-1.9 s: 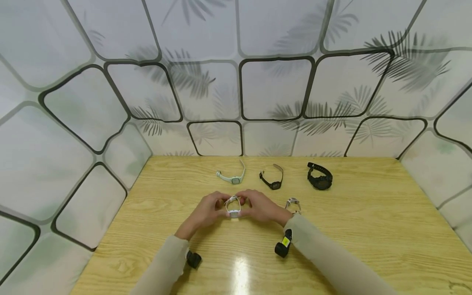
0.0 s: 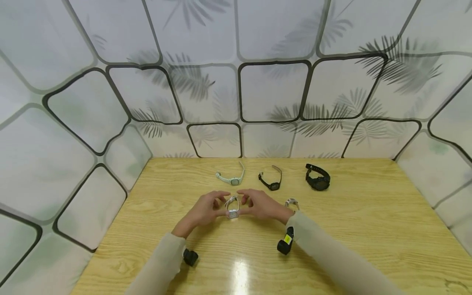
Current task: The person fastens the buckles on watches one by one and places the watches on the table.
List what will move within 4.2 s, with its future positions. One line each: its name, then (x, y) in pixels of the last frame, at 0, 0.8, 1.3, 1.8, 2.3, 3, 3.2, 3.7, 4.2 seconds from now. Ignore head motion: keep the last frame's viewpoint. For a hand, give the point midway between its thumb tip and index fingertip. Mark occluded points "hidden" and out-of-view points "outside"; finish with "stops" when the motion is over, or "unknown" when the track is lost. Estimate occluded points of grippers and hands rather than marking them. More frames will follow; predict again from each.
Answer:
left hand: (230, 203) (247, 184) (267, 177) (292, 174) (307, 170) (309, 171) (310, 172) (312, 175) (312, 171)
right hand: (237, 201) (265, 186) (297, 175) (314, 171) (323, 168) (325, 171) (325, 172) (324, 173) (327, 170)

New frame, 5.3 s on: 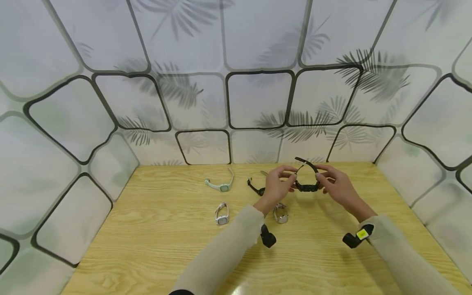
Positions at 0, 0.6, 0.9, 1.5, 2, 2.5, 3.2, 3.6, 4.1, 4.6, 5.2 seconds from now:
large black round-faced watch: (307, 179) (305, 184) (304, 188) (302, 191) (301, 195) (299, 197) (298, 199) (297, 199) stops
left hand: (297, 173) (295, 178) (295, 179) (293, 180) (295, 184) (292, 183) (291, 185) stops
right hand: (314, 169) (311, 172) (309, 175) (307, 178) (306, 182) (307, 186) (306, 189) (305, 190) (304, 192) stops

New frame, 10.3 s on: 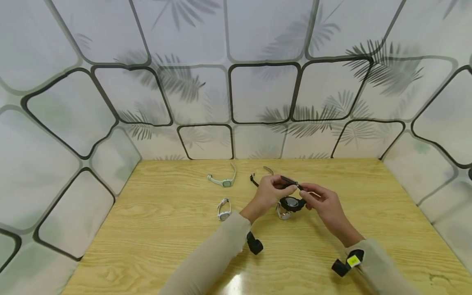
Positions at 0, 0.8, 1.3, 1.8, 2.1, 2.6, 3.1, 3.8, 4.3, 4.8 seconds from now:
right hand: (301, 189) (301, 192) (307, 183) (296, 178) (291, 180) (293, 180) (300, 178) (303, 179) (308, 175) (307, 175)

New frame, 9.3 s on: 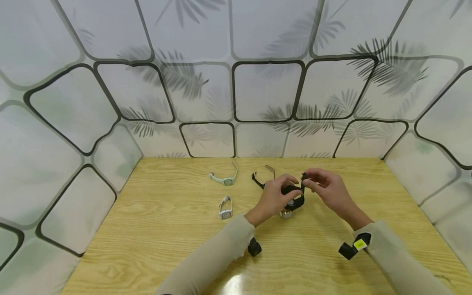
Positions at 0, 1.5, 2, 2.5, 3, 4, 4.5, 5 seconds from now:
left hand: (300, 188) (283, 190) (281, 192) (280, 190) (283, 187) (292, 187) (291, 184) (291, 183)
right hand: (303, 177) (300, 186) (296, 192) (295, 187) (301, 186) (303, 186) (306, 184) (305, 191)

